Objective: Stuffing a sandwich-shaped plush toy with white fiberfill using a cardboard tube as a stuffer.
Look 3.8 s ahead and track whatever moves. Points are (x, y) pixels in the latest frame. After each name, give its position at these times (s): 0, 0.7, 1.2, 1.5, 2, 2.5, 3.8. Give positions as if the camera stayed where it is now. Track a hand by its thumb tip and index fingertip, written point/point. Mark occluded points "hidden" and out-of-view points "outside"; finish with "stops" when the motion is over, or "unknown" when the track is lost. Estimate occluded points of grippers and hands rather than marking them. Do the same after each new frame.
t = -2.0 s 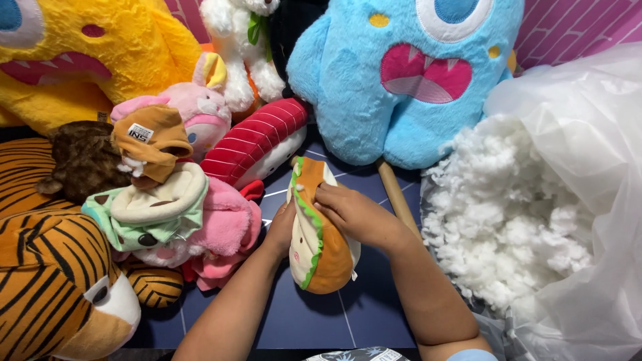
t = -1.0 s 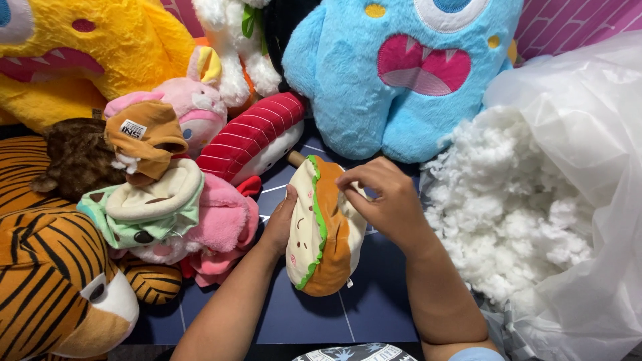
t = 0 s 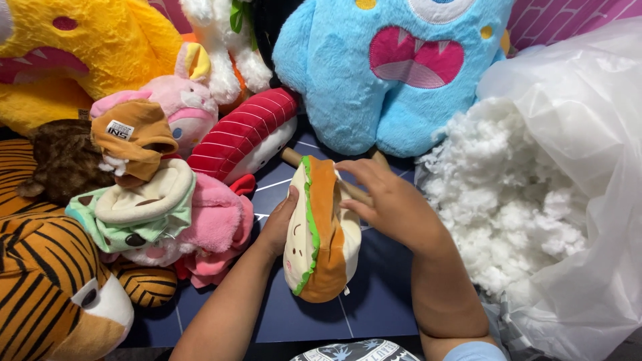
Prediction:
sandwich-shaped plush toy: (320, 230) (318, 221) (317, 222) (318, 222) (317, 222) (315, 220) (314, 216)
white fiberfill clump: hidden hidden hidden hidden (448, 121) (385, 147) (355, 148)
left hand: (295, 185)/(320, 195) (280, 180)/(309, 190) (281, 180)/(310, 184) (279, 181)/(308, 187) (279, 179)/(309, 188) (275, 180)/(306, 187) (273, 178)/(303, 182)
right hand: (341, 203)/(336, 164) (450, 163)/(460, 133) (446, 180)/(435, 162) (417, 191)/(413, 163) (432, 151)/(476, 92) (406, 162)/(398, 138) (365, 155)/(355, 143)

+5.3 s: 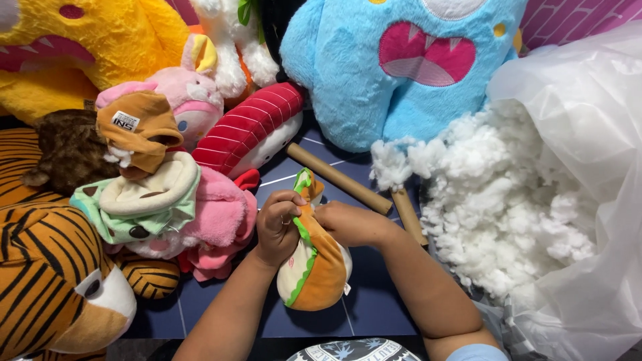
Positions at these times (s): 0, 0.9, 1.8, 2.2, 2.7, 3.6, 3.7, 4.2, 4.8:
sandwich-shaped plush toy: (314, 246) (327, 240) (318, 230) (317, 225) (320, 228) (321, 234) (319, 230) (315, 224) (301, 222)
brown cardboard tube: (339, 178) (339, 178) (339, 178) (339, 178) (339, 178) (339, 178) (339, 178) (339, 178) (312, 160)
white fiberfill clump: hidden (347, 194) (343, 191) (333, 188) hidden hidden hidden hidden hidden
left hand: (305, 209)/(300, 212) (329, 225)/(319, 201) (291, 205)/(295, 199) (281, 205)/(284, 201) (291, 201)/(296, 201) (299, 213)/(311, 209) (308, 221)/(302, 207) (300, 211)/(300, 198) (309, 238)/(282, 197)
right hand: (314, 234)/(312, 240) (340, 231)/(325, 234) (317, 220)/(302, 224) (322, 194)/(316, 164) (317, 219)/(300, 221) (320, 217)/(300, 208) (319, 210)/(307, 190) (343, 179)/(322, 166) (340, 193)/(329, 155)

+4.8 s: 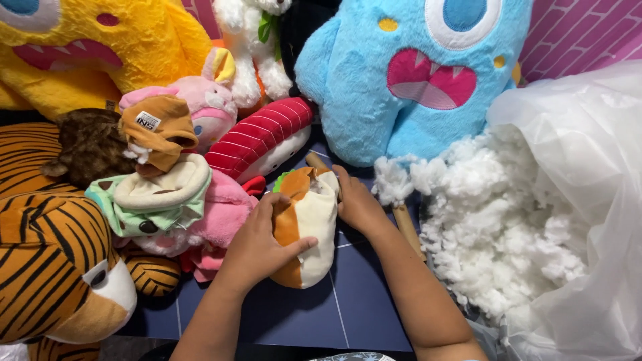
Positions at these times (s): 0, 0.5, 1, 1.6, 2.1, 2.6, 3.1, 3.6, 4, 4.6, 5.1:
sandwich-shaped plush toy: (305, 227) (319, 239) (326, 249) (323, 251) (323, 251) (327, 247) (330, 246) (333, 246) stops
brown cardboard tube: (321, 166) (448, 194) (344, 199) (358, 191) (351, 202) (396, 212) (416, 197) (383, 186) (343, 201) (338, 211) (349, 198)
left hand: (311, 242)/(288, 202) (304, 252)/(316, 204) (328, 291)/(313, 229) (313, 282)/(310, 238) (319, 281)/(314, 243) (324, 277)/(315, 239) (323, 276)/(315, 242) (321, 280)/(318, 248) (323, 281)/(321, 253) (326, 281)/(318, 252) (328, 278)/(318, 249)
right hand: (342, 204)/(334, 167) (418, 175)/(432, 178) (333, 202)/(336, 198) (342, 189)/(355, 202) (326, 198)/(336, 202) (354, 205)/(364, 211) (373, 193)/(384, 201) (357, 181)/(367, 189) (325, 202)/(341, 207) (325, 213)/(330, 212) (317, 209)/(329, 212)

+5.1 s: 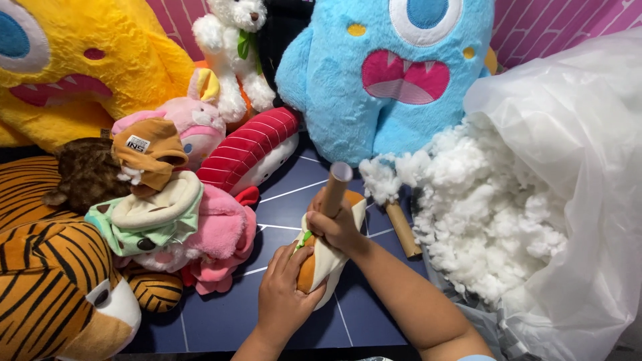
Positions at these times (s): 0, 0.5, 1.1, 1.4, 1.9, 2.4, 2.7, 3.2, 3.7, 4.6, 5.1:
sandwich-shaped plush toy: (327, 253) (323, 247) (324, 253) (322, 253) (326, 250) (324, 251) (326, 246) (322, 246) (328, 249) (324, 249) (307, 257)
brown cardboard tube: (333, 199) (385, 180) (332, 209) (359, 193) (315, 218) (312, 224) (297, 264) (370, 197) (316, 223) (340, 206) (358, 149)
left hand: (324, 279)/(311, 252) (321, 279)/(309, 254) (318, 281)/(309, 255) (328, 278)/(313, 254) (328, 275)/(307, 251) (327, 279)/(307, 251) (325, 278)/(295, 261) (322, 284)/(308, 256) (321, 282)/(304, 250) (323, 282)/(311, 254) (293, 300)/(284, 263)
right hand: (306, 214)/(318, 215) (344, 186)/(356, 191) (318, 203)/(325, 207) (324, 206)/(334, 207) (318, 220)/(318, 219) (317, 217)/(316, 217) (286, 255)/(295, 254) (339, 194)/(346, 197) (321, 216)/(322, 215) (328, 199)/(330, 197) (351, 164)/(359, 139)

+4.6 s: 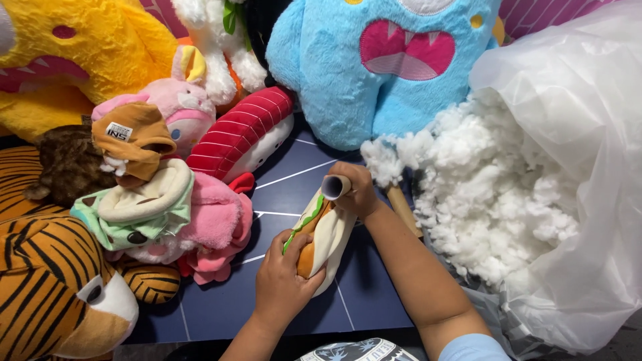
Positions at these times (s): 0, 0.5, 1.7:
sandwich-shaped plush toy: (323, 235) (305, 243) (303, 247)
brown cardboard tube: (338, 190) (356, 129) (304, 159)
white fiberfill clump: (381, 160) hidden (333, 157)
left hand: (323, 267)/(309, 240) (293, 286)/(282, 250) (303, 241)/(278, 220)
right hand: (325, 183)/(328, 181) (349, 145)/(356, 118) (333, 172)/(340, 167)

